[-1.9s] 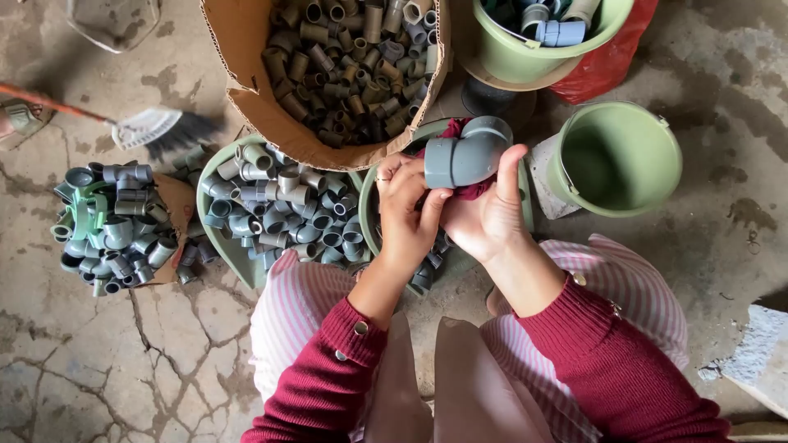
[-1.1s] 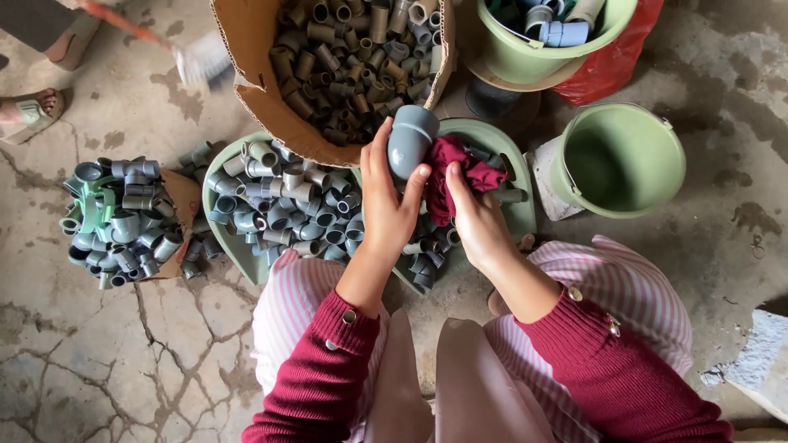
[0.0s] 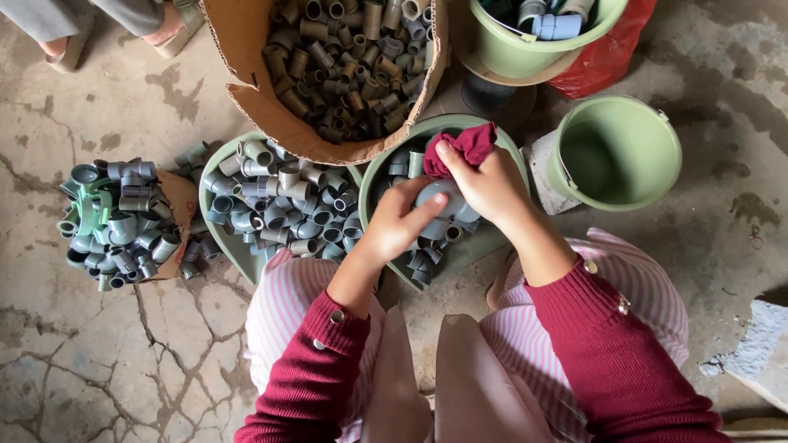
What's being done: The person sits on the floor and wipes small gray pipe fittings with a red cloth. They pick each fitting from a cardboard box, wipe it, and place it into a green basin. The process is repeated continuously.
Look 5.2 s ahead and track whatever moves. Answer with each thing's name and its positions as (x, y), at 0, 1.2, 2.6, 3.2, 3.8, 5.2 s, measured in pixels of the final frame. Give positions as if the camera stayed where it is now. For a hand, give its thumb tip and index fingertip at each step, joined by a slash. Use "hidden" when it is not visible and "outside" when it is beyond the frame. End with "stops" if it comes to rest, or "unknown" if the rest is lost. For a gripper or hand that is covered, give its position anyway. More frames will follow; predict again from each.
red cloth: (461, 148) (442, 162) (471, 98) (465, 16) (452, 39) (442, 207)
blue-gray elbow pipe fitting: (443, 201) (388, 152) hidden hidden hidden hidden
left hand: (450, 200)/(450, 186) (349, 143)/(391, 148) (442, 143)/(436, 162) (368, 93)/(374, 95) (415, 110)/(413, 90) (403, 196)/(412, 172)
right hand: (436, 150)/(448, 164) (426, 172)/(434, 159) (479, 106)/(473, 79) (460, 3)/outside (452, 25)/(446, 30) (435, 237)/(443, 196)

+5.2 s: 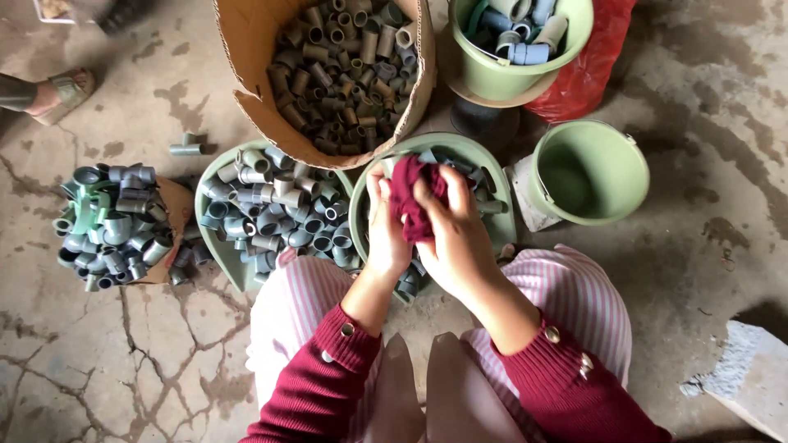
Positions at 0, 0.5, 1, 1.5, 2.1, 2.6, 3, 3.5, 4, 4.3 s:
red cloth: (415, 194) (413, 184) (421, 169) (418, 200) (394, 230) (404, 200) (395, 190) (416, 189) (423, 166) (391, 183)
olive-gray straight pipe fitting: (389, 169) (385, 158) (398, 164) (407, 175) (412, 185) (383, 155) (376, 158) (389, 164) (401, 173) (369, 179)
left hand: (382, 187)/(392, 167) (382, 168)/(384, 159) (380, 167)/(389, 148) (385, 158)/(400, 166) (411, 159)/(409, 162) (399, 160)/(392, 142) (370, 156)/(374, 144) (400, 168)/(380, 143) (384, 164)/(401, 166) (333, 153)/(356, 148)
right hand: (409, 223)/(416, 184) (410, 201)/(412, 177) (410, 168)/(424, 148) (390, 181)/(415, 166) (366, 212)/(388, 203) (390, 184)/(408, 167) (384, 192)/(394, 167) (393, 171)/(404, 156) (410, 157)/(425, 139) (388, 187)/(388, 172)

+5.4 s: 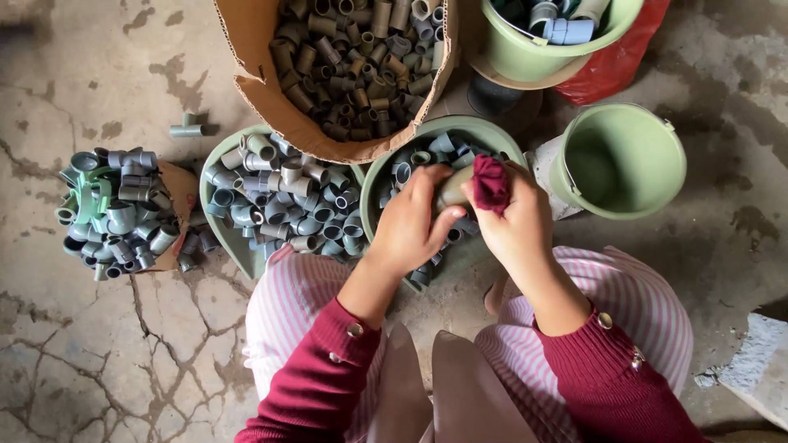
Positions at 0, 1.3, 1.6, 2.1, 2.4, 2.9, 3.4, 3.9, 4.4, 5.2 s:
red cloth: (489, 183) (467, 167) (456, 190) (567, 149) (552, 154) (534, 139) (490, 126) (444, 125) (443, 110) (457, 125)
olive-gray straight pipe fitting: (456, 188) (457, 219) (438, 230) (439, 194) (439, 175) (439, 146) stops
left hand: (462, 209)/(450, 171) (450, 188)/(466, 230) (433, 199)/(453, 248) (423, 204)/(397, 222) (429, 210)/(413, 222) (430, 178)/(424, 150) (337, 29)/(345, 26) (373, 74)/(372, 71) (390, 37)/outside (410, 71)/(409, 38)
right hand: (468, 188)/(485, 184) (457, 153)/(464, 164) (452, 189)/(441, 192) (640, 115)/(587, 131) (599, 125)/(572, 132) (572, 104)/(547, 114) (524, 96)/(494, 99) (460, 107)/(433, 111) (465, 91)/(431, 98) (463, 101)/(459, 114)

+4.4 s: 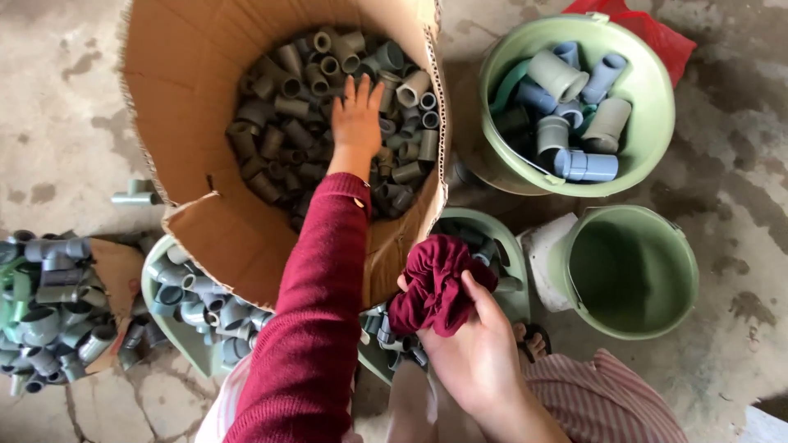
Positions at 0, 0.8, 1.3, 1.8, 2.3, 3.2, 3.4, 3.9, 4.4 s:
red cloth: (437, 285) (457, 324) (384, 378) outside outside (451, 442) outside outside outside
gray straight pipe fitting: hidden (394, 264) (366, 419) outside outside outside (354, 407) outside (351, 402)
left hand: (370, 123)/(380, 83) (395, 252)/(394, 215) outside/(378, 435) (306, 429)/(356, 398) (357, 430)/(416, 423) outside/(420, 434) (355, 411)/(359, 364) outside/(411, 424) (342, 420)/(353, 386)
right hand: (467, 272)/(420, 259) (468, 314)/(458, 295) (378, 402)/(395, 397) outside/(412, 392) outside/(394, 423) outside/(420, 408) outside outside outside

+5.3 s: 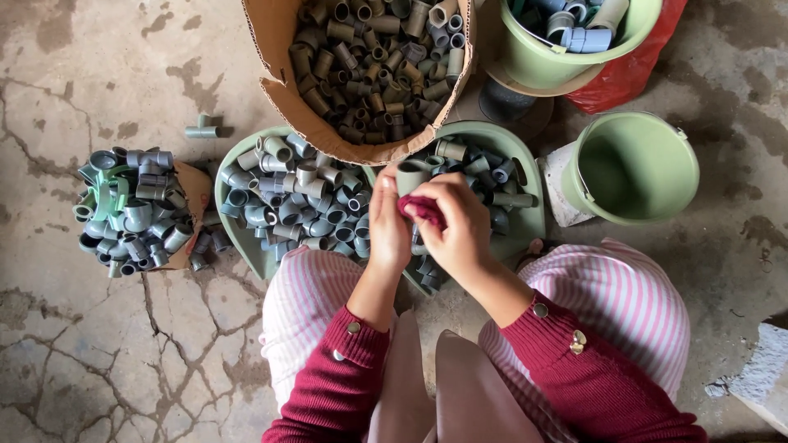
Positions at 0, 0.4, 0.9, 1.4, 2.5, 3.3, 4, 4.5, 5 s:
red cloth: (422, 209) (445, 196) (426, 211) (426, 204) (419, 218) (451, 194) (446, 198) (446, 234) (445, 244)
gray straight pipe fitting: (412, 182) (409, 183) (401, 177) (384, 185) (407, 195) (424, 202) (419, 205) (421, 215) (413, 229)
left hand: (389, 180)/(409, 167) (415, 188)/(405, 159) (388, 188)/(399, 162) (375, 184)/(394, 168) (368, 180)/(421, 165) (391, 188)/(428, 181) (396, 178)/(413, 175) (405, 204)/(417, 208) (406, 177)/(430, 209)
right hand: (408, 206)/(415, 194) (433, 185)/(443, 173) (418, 211)/(413, 204) (417, 194)/(415, 185) (414, 222)/(411, 215) (441, 185)/(446, 177) (445, 184)/(442, 181) (424, 231)/(439, 231) (445, 237)/(449, 232)

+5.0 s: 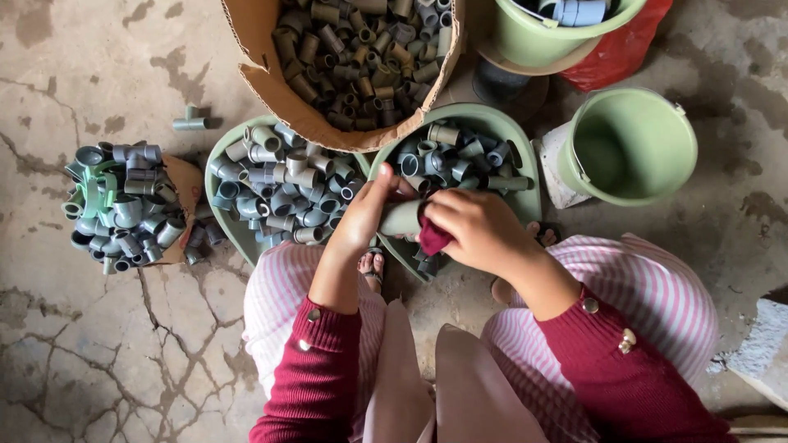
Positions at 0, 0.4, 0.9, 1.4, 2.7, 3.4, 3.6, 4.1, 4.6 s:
red cloth: (433, 234) (463, 186) (437, 180) (452, 183) (523, 45) (403, 48) (375, 97) (372, 89) (403, 57)
gray straight pipe fitting: (403, 219) (427, 183) (411, 173) (404, 180) outside stops
left hand: (392, 166)/(417, 199) (427, 183)/(431, 165) (408, 184)/(425, 172) (425, 193)/(400, 155) (404, 156)/(405, 143) (399, 39)/(400, 42) (370, 70)/(368, 78) (303, 59)/(298, 57) (379, 51)/(380, 40)
right hand: (433, 227)/(437, 222) (452, 168)/(456, 178) (436, 180)/(430, 159) (451, 175)/(449, 161) (559, 10)/(544, 14) (393, 64)/(403, 31) (398, 120)/(375, 78) (393, 113)/(363, 68) (400, 77)/(405, 32)

